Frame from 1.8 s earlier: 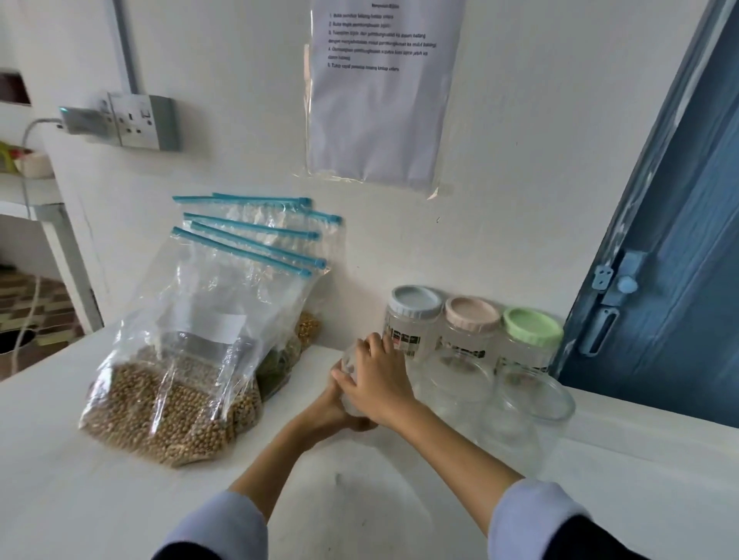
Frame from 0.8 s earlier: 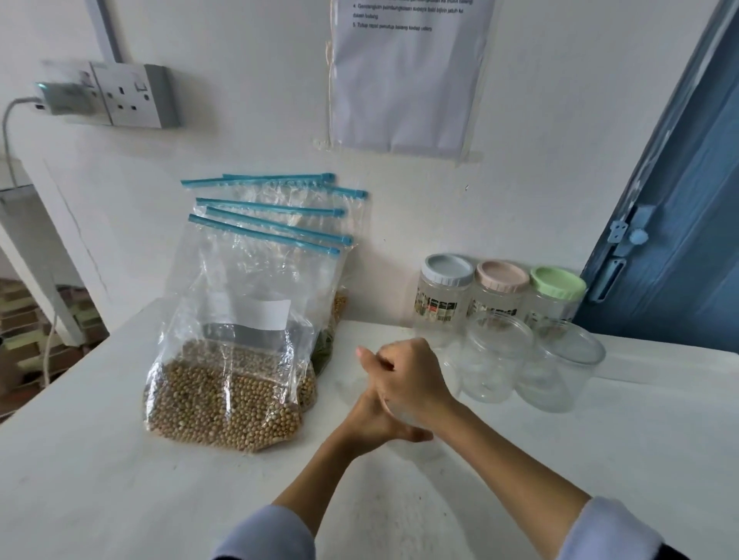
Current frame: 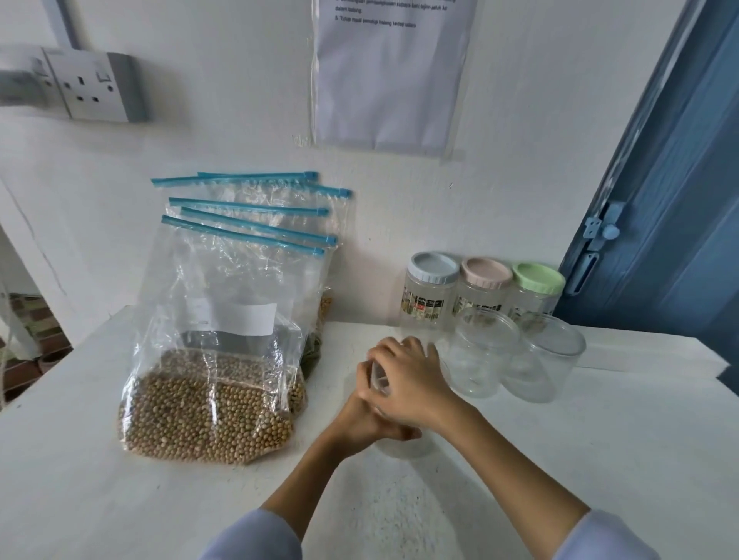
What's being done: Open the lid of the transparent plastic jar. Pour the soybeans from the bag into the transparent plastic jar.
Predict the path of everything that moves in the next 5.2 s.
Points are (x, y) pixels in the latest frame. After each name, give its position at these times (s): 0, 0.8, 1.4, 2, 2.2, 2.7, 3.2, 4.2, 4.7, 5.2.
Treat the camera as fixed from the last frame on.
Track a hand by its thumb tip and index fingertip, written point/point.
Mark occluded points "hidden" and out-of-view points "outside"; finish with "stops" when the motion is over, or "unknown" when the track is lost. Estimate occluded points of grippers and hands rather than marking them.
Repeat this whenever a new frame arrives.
transparent plastic jar: (404, 416) (408, 404) (415, 405) (429, 418) (418, 415) stops
clear round jar lid: (404, 375) (453, 337) (481, 434) (494, 452) stops
zip bag of soybeans: (222, 344) (222, 344) (222, 344) (222, 344) (222, 344) (222, 344) (235, 342) (220, 342) (209, 343) (184, 370)
left hand: (414, 432)/(400, 368) (426, 432)/(389, 362) (453, 439)/(392, 367) (484, 473)/(392, 381) (436, 436)/(385, 356) (286, 262)/(286, 255) (275, 253)/(279, 243) (197, 216)/(191, 215) (136, 185)/(111, 192) (173, 235)/(165, 241)
right hand: (360, 383)/(366, 358) (423, 342)/(427, 292) (494, 431)/(495, 406) (497, 430)/(494, 408) (484, 360)/(477, 351) (349, 270)/(341, 265) (307, 260)/(311, 245) (324, 231)/(323, 233) (300, 220)/(293, 217) (171, 199)/(177, 240)

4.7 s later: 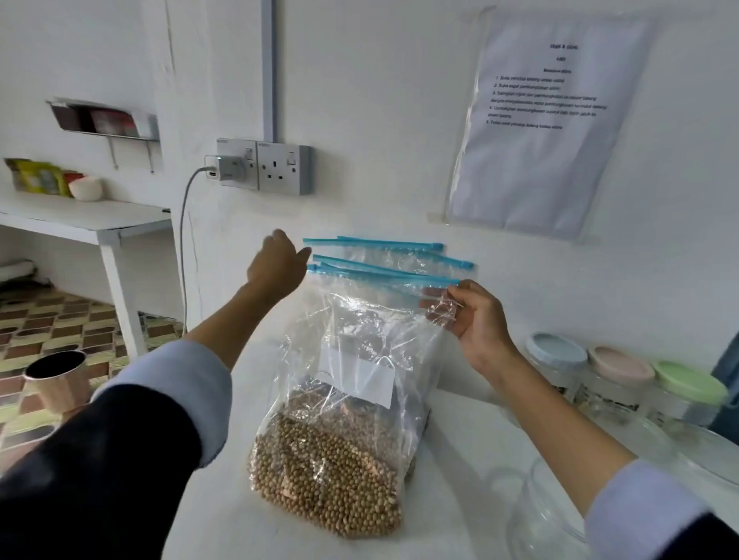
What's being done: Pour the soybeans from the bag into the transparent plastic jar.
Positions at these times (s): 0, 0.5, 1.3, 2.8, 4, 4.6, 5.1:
zip bag of soybeans: (352, 395) (337, 418) (330, 420) (359, 368) (506, 306) (512, 335) (534, 343)
left hand: (308, 246)/(286, 250) (339, 292)/(334, 297) (246, 320)/(234, 327) (254, 399)/(265, 430) (322, 286)/(332, 284) (355, 245)/(364, 247) (359, 230)/(381, 231)
right hand: (446, 290)/(444, 288) (350, 264)/(349, 298) (402, 303)/(409, 313) (334, 230)/(336, 246) (567, 153)/(558, 170) (642, 255)/(642, 255) (692, 292)/(680, 293)

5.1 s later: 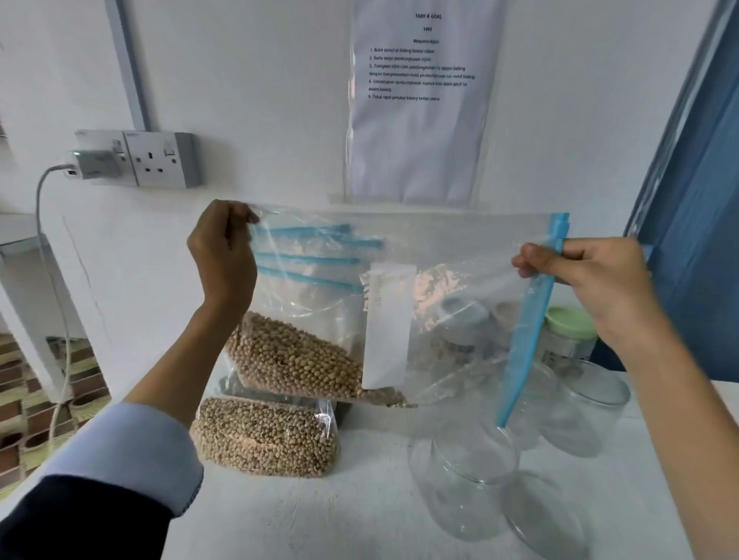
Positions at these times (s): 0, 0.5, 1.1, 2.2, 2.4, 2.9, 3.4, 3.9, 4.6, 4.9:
zip bag of soybeans: (389, 314) (389, 329) (386, 325) (387, 340) (393, 345) (392, 349) (387, 343) (378, 345) stops
left hand: (232, 220)/(255, 219) (229, 201)/(247, 216) (218, 183)/(241, 206) (226, 182)/(215, 221) (231, 184)/(210, 225) (225, 184)/(213, 229) (232, 177)/(220, 220) (209, 193)/(199, 237) (205, 206)/(198, 252) (204, 210)/(191, 254)
right hand: (526, 246)/(523, 248) (565, 293)/(534, 288) (553, 266)/(538, 275) (533, 280)/(536, 280) (531, 277)/(534, 279) (522, 279)/(527, 285) (516, 273)/(522, 280) (508, 265)/(513, 278) (507, 262)/(510, 276) (505, 263)/(505, 273)

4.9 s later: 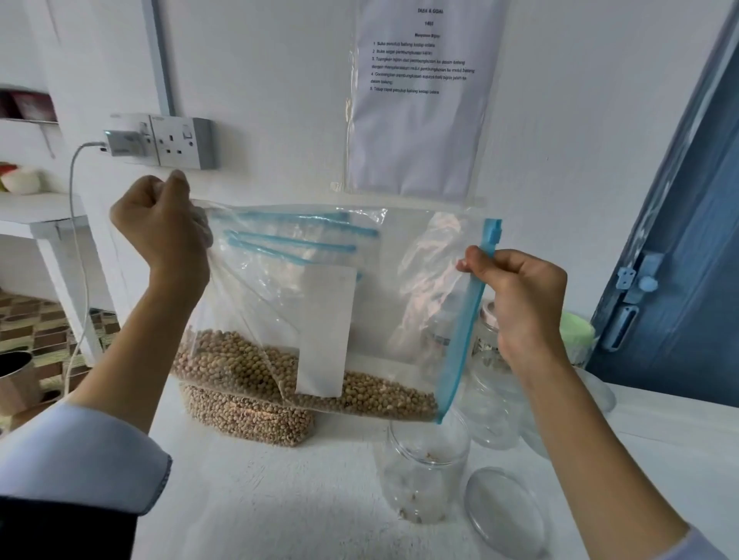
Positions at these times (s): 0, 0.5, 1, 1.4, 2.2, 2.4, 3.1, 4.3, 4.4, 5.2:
zip bag of soybeans: (331, 314) (332, 316) (329, 318) (325, 323) (326, 323) (327, 323) (323, 325) (301, 318) stops
left hand: (187, 177)/(167, 211) (191, 169)/(173, 203) (182, 171)/(158, 210) (174, 176)/(154, 212) (176, 172)/(157, 210) (179, 175)/(160, 210) (176, 178)/(156, 215) (135, 161)/(109, 195) stops
right hand: (467, 247)/(465, 256) (473, 251)/(470, 261) (474, 249)/(472, 258) (469, 254)/(467, 263) (468, 254)/(465, 266) (470, 252)/(467, 265) (460, 255)/(457, 267) (447, 245)/(443, 257) (443, 248)/(439, 259) (450, 246)/(448, 258)

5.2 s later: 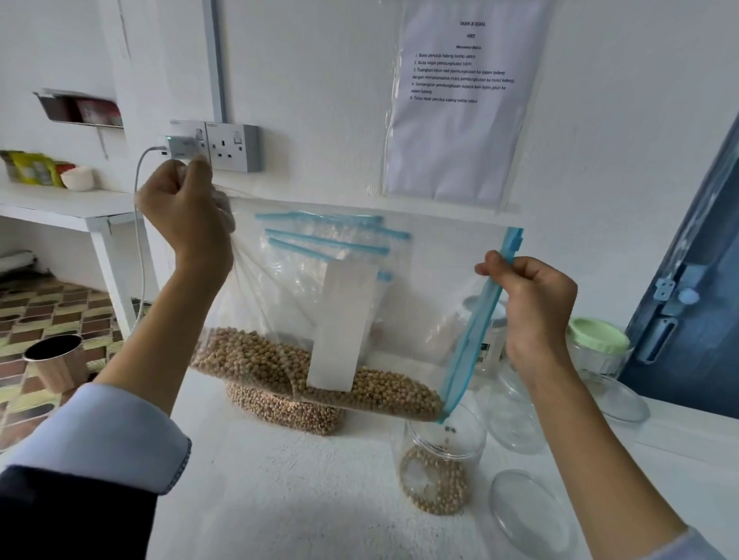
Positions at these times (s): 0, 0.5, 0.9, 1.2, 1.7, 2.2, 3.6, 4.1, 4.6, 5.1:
left hand: (215, 166)/(193, 196) (216, 167)/(197, 197) (216, 165)/(196, 200) (219, 165)/(200, 200) (216, 166)/(197, 200) (201, 178)/(181, 211) (213, 171)/(197, 204) (210, 169)/(189, 200) (214, 168)/(198, 199) (207, 164)/(191, 198)
right hand: (486, 251)/(485, 261) (477, 254)/(478, 263) (478, 257)/(476, 267) (483, 258)/(481, 268) (483, 258)/(481, 269) (473, 256)/(472, 268) (475, 256)/(475, 267) (485, 255)/(484, 267) (477, 256)/(474, 268) (477, 253)/(474, 263)

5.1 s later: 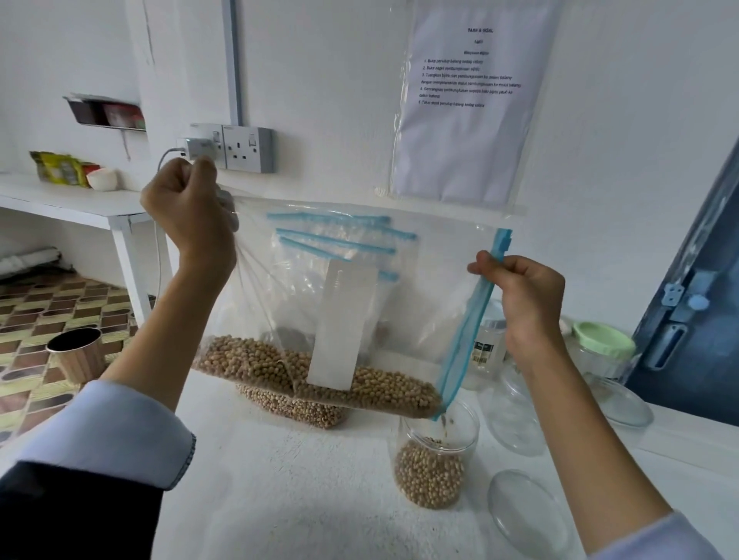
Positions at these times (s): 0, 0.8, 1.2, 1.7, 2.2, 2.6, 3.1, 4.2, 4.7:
left hand: (221, 163)/(206, 194) (206, 154)/(187, 185) (211, 145)/(191, 183) (217, 144)/(197, 181) (218, 141)/(199, 180) (219, 147)/(196, 180) (213, 148)/(186, 185) (220, 161)/(201, 193) (222, 160)/(199, 192)

